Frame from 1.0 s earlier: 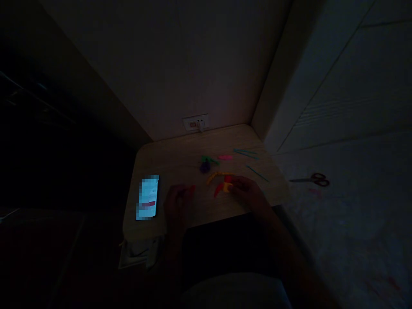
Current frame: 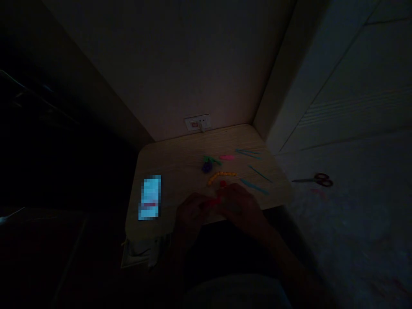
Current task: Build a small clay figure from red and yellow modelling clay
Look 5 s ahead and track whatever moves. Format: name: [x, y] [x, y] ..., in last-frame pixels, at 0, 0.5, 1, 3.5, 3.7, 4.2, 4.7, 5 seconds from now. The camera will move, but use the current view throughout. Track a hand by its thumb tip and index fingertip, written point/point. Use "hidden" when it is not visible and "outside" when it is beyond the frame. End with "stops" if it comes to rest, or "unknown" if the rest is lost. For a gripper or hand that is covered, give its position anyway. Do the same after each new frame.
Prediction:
red clay lump: [210, 203] [210, 212] [182, 204] [198, 202] [198, 202] [198, 202] [198, 202] [190, 201]
rolled red clay strip: hidden hidden [292, 174] [223, 198] [208, 203] [207, 207] [217, 202] [202, 197]
left hand: [211, 205]/[213, 203] [218, 211]/[208, 211] [192, 201]/[187, 198] [221, 207]/[227, 200] [201, 199]/[211, 194] [201, 205]/[203, 192] [196, 204]/[199, 203] [187, 203]/[186, 202]
right hand: [218, 207]/[215, 195] [218, 213]/[212, 213] [279, 177]/[273, 177] [237, 183]/[234, 163] [240, 182]/[229, 173] [211, 209]/[209, 211] [220, 204]/[213, 204] [201, 206]/[200, 203]

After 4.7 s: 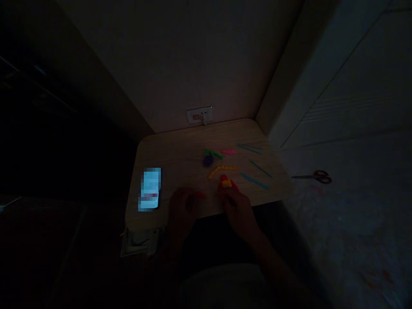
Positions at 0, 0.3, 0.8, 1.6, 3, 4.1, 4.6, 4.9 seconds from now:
red clay lump: [200, 196] [190, 192] [189, 196] [209, 214] [218, 204] [208, 201] [197, 197] [204, 204]
rolled red clay strip: [219, 194] [202, 189] stops
rolled red clay strip: hidden hidden hidden hidden hidden [228, 197] [222, 197] [218, 197]
left hand: [197, 196]/[199, 196] [187, 195]/[187, 194] [187, 199]/[187, 197] [210, 213]/[212, 212] [220, 204]/[217, 207] [211, 200]/[209, 199] [198, 197]/[200, 196] [203, 200]/[201, 201]
right hand: [220, 196]/[214, 197] [202, 198]/[200, 196] [197, 200]/[194, 196] [210, 210]/[212, 217] [231, 201]/[224, 203] [227, 198]/[227, 199] [213, 190]/[213, 192] [213, 190]/[211, 190]

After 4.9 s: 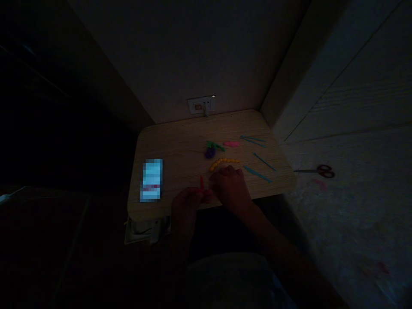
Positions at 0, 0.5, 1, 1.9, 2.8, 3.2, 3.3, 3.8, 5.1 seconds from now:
red clay lump: [205, 196] hidden hidden [212, 186] stops
rolled red clay strip: [219, 189] [212, 188] [234, 194] [245, 186] [246, 187] [246, 186] [245, 187] [247, 189] [245, 185]
light blue plastic clay knife: [257, 173] [257, 173] [257, 173] [253, 177] [255, 193] [260, 190] [257, 190] [259, 192] [256, 193]
left hand: [204, 191]/[202, 192] [211, 196]/[207, 186] [231, 198]/[234, 195] [244, 189]/[246, 187] [245, 189]/[246, 187] [245, 189]/[246, 187] [245, 189]/[245, 187] [246, 191]/[247, 188] [244, 188]/[246, 188]
right hand: [214, 183]/[212, 182] [213, 196]/[210, 189] [240, 188]/[238, 189] [262, 176]/[259, 178] [259, 198]/[258, 200] [265, 195]/[264, 198] [263, 195]/[262, 198] [265, 197]/[265, 200] [261, 197]/[259, 200]

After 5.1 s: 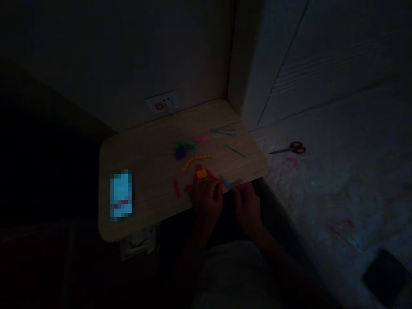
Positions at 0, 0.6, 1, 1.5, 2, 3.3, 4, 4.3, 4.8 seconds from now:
rolled red clay strip: [220, 181] [218, 183] [178, 179] [167, 171] [172, 163] hidden [173, 154] [180, 153] [178, 157]
light blue plastic clay knife: [230, 186] [230, 186] [212, 179] [184, 163] [218, 151] [192, 130] [193, 160] [200, 139] [188, 146]
bumpy yellow clay strip: [195, 158] [195, 158] [195, 158] [195, 158] [195, 158] [195, 158] [190, 166] [195, 145] [192, 148]
purple clay ball: [180, 153] [180, 153] [180, 153] [180, 153] [180, 153] [164, 143] stops
green clay piece: [184, 146] [184, 146] [184, 146] [184, 146] [184, 146] [165, 136] stops
pink clay piece: [202, 139] [202, 139] [202, 139] [202, 139] [202, 139] [190, 135] stops
left hand: [219, 184]/[221, 184] [220, 186]/[222, 185] [175, 183]/[175, 182] [166, 175]/[166, 172] [174, 166]/[176, 162] [171, 141]/[162, 141] [174, 156]/[176, 155] [179, 155]/[183, 150] [179, 161]/[177, 158]
right hand: [236, 189]/[236, 192] [237, 189]/[238, 192] [217, 183]/[214, 177] [190, 162]/[185, 162] [223, 154]/[220, 153] [190, 137]/[191, 131] [197, 159]/[195, 158] [199, 141]/[199, 136] [190, 149]/[192, 152]

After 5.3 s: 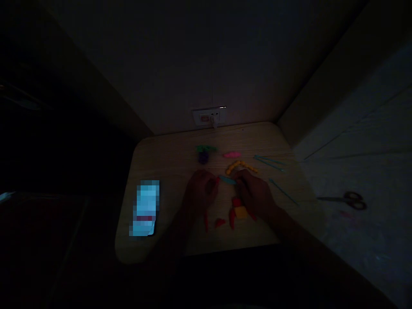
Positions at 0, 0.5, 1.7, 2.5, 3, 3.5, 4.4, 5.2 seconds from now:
light blue plastic clay knife: [230, 181] [223, 180] [222, 177] stops
right hand: [238, 180]/[233, 180] [231, 180]/[228, 181] [229, 179]/[225, 181] [229, 181]/[224, 179] [229, 181]/[223, 180] [228, 180]/[223, 180] stops

